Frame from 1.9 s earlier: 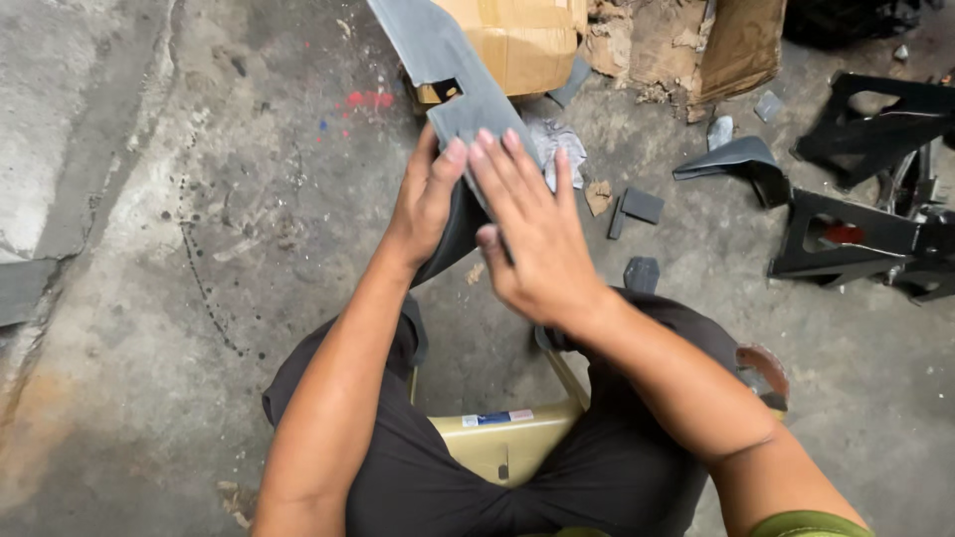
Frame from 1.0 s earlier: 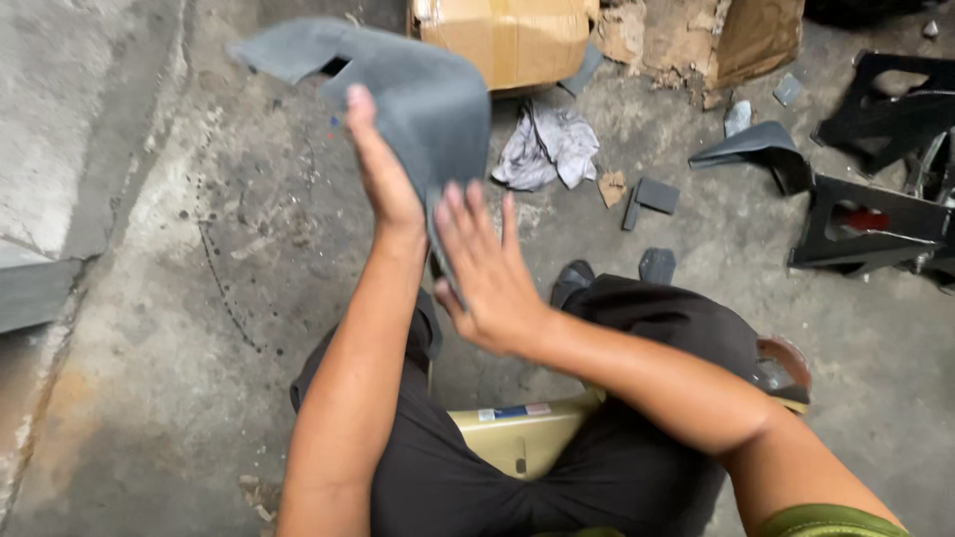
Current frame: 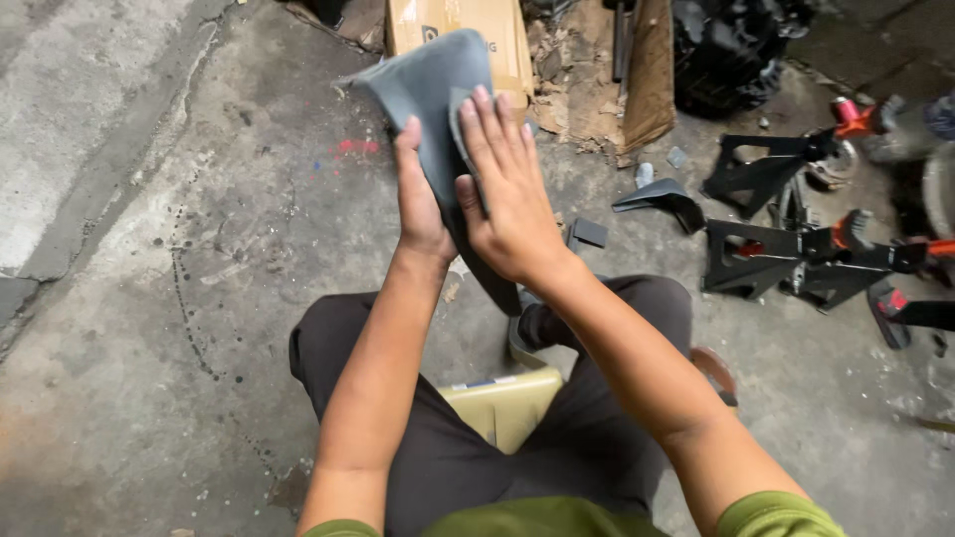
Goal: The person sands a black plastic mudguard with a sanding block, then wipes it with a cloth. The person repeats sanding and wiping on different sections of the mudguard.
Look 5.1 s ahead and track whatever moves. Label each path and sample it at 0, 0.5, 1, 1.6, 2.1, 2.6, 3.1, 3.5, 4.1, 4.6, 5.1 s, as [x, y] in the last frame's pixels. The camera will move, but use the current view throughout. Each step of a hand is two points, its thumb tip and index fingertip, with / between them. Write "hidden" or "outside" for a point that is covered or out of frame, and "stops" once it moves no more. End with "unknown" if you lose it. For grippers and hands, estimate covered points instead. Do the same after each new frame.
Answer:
curved dark grey plastic mudguard with a notch: [439, 112] [404, 232] [405, 203] [402, 208] [392, 218] [385, 216] [393, 222] [390, 218] [405, 207] [399, 209] [394, 213]
flat grey sanding pad: [467, 137] [447, 365] [418, 307] [465, 358] [458, 303] [468, 353] [487, 365] [463, 368] [457, 345] [460, 329] [480, 356]
left hand: [396, 126]/[446, 99] [364, 217]/[414, 197] [354, 203]/[406, 182] [350, 198]/[402, 176] [333, 199]/[394, 189] [331, 199]/[377, 176] [327, 197]/[375, 182] [332, 195]/[399, 193] [348, 201]/[388, 184] [350, 199]/[399, 182] [337, 193]/[390, 180]
right hand: [463, 193]/[467, 126] [476, 389]/[417, 323] [449, 364]/[408, 291] [481, 383]/[437, 314] [466, 346]/[456, 295] [486, 382]/[442, 313] [505, 415]/[479, 349] [487, 402]/[453, 319] [484, 385]/[454, 313] [483, 371]/[447, 309] [488, 392]/[461, 312]

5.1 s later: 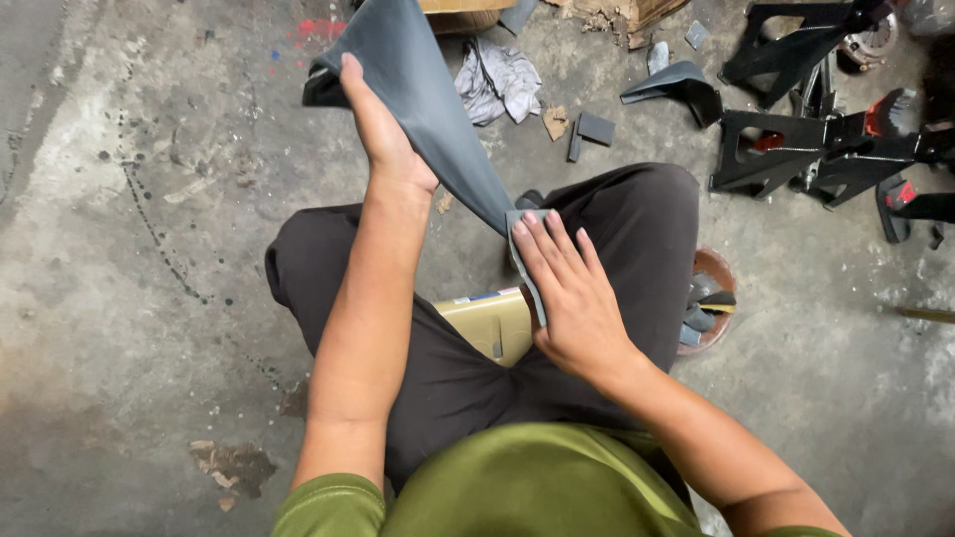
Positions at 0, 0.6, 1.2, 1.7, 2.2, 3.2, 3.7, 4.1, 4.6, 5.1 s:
curved dark grey plastic mudguard with a notch: [413, 90] [429, 84] [444, 93] [448, 91] [448, 92] [434, 77] [490, 54] [522, 31] [529, 77] [486, 69]
flat grey sanding pad: [528, 257] [500, 226] [517, 217] [526, 222] [517, 222] [493, 239] [525, 111] [556, 63] [521, 177] [494, 149]
left hand: [342, 61]/[405, 44] [371, 61]/[452, 67] [383, 55]/[420, 42] [386, 54]/[441, 50] [386, 52]/[441, 48] [373, 61]/[426, 44] [447, 72]/[513, 43] [544, 133]/[515, 71] [493, 115]/[501, 48] [433, 86]/[442, 25]
right hand: [535, 295]/[509, 207] [509, 267]/[497, 189] [549, 258]/[494, 213] [542, 256]/[491, 209] [543, 264]/[491, 215] [516, 277]/[492, 211] [517, 153]/[534, 71] [542, 91]/outside [507, 179]/[510, 85] [488, 204]/[495, 129]

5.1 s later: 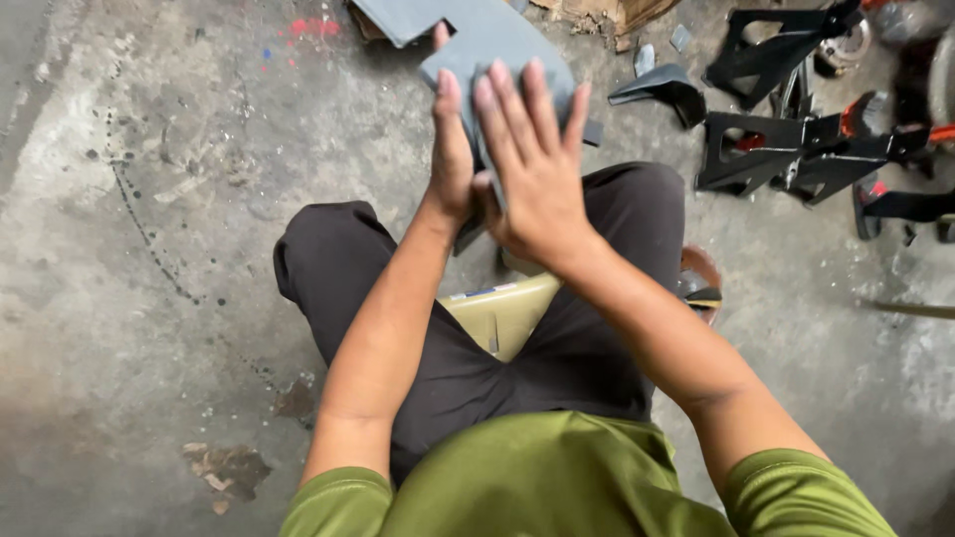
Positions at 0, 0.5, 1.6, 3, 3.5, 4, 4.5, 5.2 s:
curved dark grey plastic mudguard with a notch: [485, 63] [454, 68] [467, 77] [444, 72] [458, 70] [483, 77] [493, 73] [504, 73]
flat grey sanding pad: [492, 142] [481, 207] [483, 144] [492, 183] [498, 200] [512, 102] [526, 73] [521, 67]
left hand: [434, 78]/[442, 19] [382, 79]/[404, 26] [402, 78]/[422, 40] [369, 44]/[432, 12] [389, 65]/[453, 33] [489, 116]/[512, 66] [528, 187]/[532, 105] [554, 210]/[550, 120]
right hand: [486, 195]/[493, 121] [461, 215]/[477, 142] [477, 199]/[472, 126] [501, 206]/[489, 138] [493, 195]/[486, 123] [524, 141]/[487, 32] [522, 86]/outside [517, 102]/outside

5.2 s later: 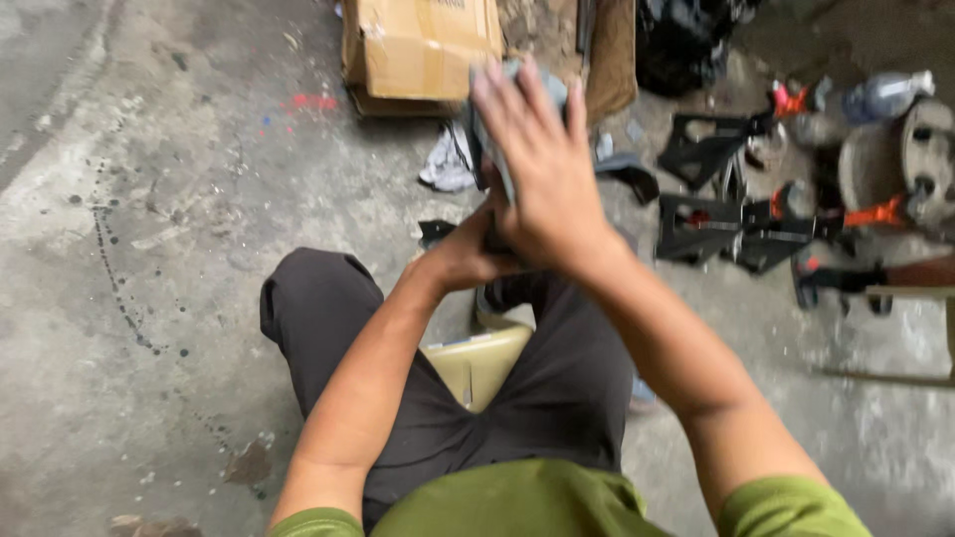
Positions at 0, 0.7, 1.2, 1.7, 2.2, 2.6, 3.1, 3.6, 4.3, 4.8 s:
curved dark grey plastic mudguard with a notch: [485, 149] [535, 198] [539, 196] [517, 202] [518, 207] [510, 172] [485, 171] [488, 174] [418, 156] [390, 160]
flat grey sanding pad: [501, 142] [557, 121] [572, 128] [553, 204] [556, 170] [553, 199] [515, 185] [476, 263] [462, 273] [479, 290]
left hand: [527, 265]/[523, 189] [521, 263]/[533, 202] [517, 270]/[536, 181] [515, 278]/[538, 201] [513, 293]/[547, 225] [506, 281]/[524, 200] [455, 162]/[509, 153] [435, 141]/[490, 142] [349, 136]/[398, 114] [321, 139]/[369, 113]
right hand: [497, 168]/[481, 81] [568, 159]/[538, 70] [551, 169]/[530, 90] [543, 205]/[527, 117] [560, 200]/[557, 127] [547, 219]/[554, 149] [509, 234]/[504, 170] [469, 256]/[468, 196] [457, 293]/[463, 237] [457, 302]/[462, 239]

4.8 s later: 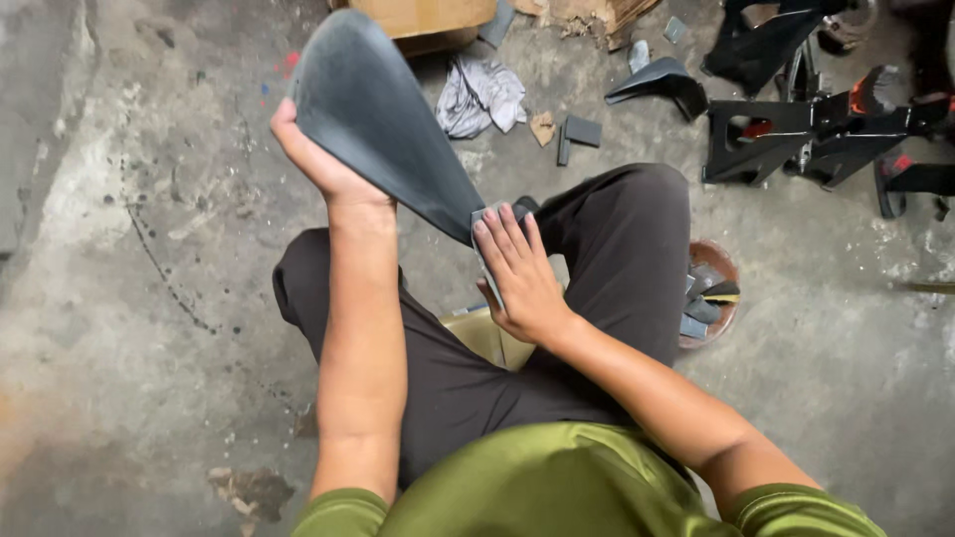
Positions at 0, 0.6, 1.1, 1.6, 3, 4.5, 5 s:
curved dark grey plastic mudguard with a notch: [373, 119] [383, 93] [407, 104] [411, 115] [453, 49] [468, 67] [516, 115]
flat grey sanding pad: [489, 254] [443, 228] [483, 245] [481, 240] [518, 56] [500, 161] [537, 76]
left hand: [293, 108]/[339, 67] [330, 85]/[392, 72] [357, 96]/[409, 66] [347, 101]/[393, 78] [459, 143]/[495, 112] [483, 159]/[466, 81] [504, 225]/[516, 138]
right hand: [469, 268]/[463, 200] [428, 246]/[421, 169] [492, 269]/[454, 197] [504, 277]/[460, 207] [511, 85]/outside [495, 170]/[487, 81] [525, 112]/[523, 10]

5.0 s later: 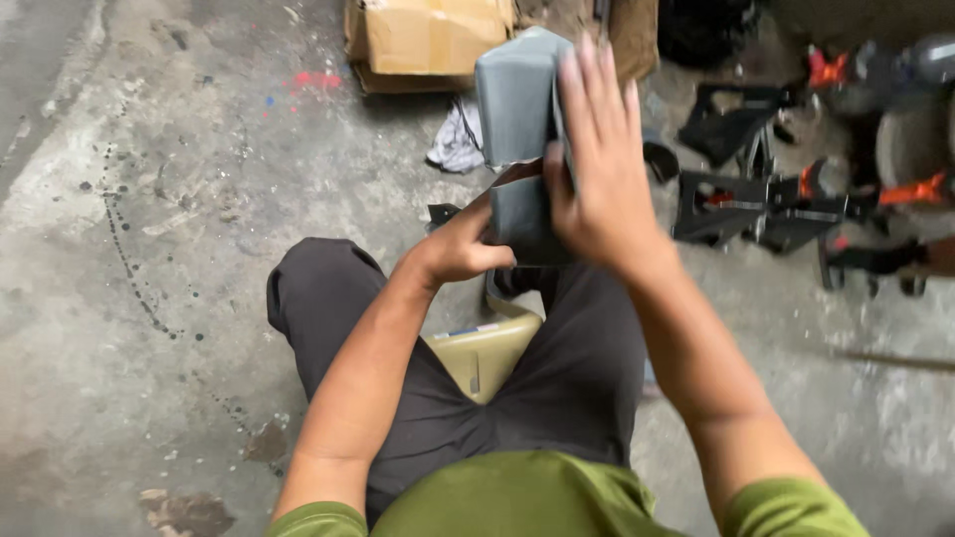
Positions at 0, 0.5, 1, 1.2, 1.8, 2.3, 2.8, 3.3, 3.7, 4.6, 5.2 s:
curved dark grey plastic mudguard with a notch: [530, 157] [521, 188] [536, 168] [539, 160] [527, 126] [491, 92] [501, 96] [500, 104] [509, 102] [507, 118] [534, 138]
flat grey sanding pad: [566, 122] [532, 100] [582, 101] [577, 92] [562, 130] [517, 210] [504, 237] [528, 218] [554, 163] [555, 83] [541, 241]
left hand: [507, 256]/[526, 177] [506, 261]/[529, 179] [519, 182]/[499, 179] [512, 173]/[494, 168] [492, 161]/[477, 146] [457, 148]/[457, 146] [446, 149]/[452, 143] [453, 164]/[456, 170] [464, 149]/[461, 153] [475, 151]/[469, 161] [467, 152]/[451, 177]
right hand: [549, 153]/[562, 64] [531, 121]/[539, 29] [570, 122]/[591, 54] [565, 121]/[552, 51] [551, 160]/[559, 70] [507, 212]/[532, 139] [489, 226]/[522, 155] [511, 220]/[549, 147] [542, 186]/[566, 116] [537, 116]/[561, 42] [518, 251]/[564, 194]

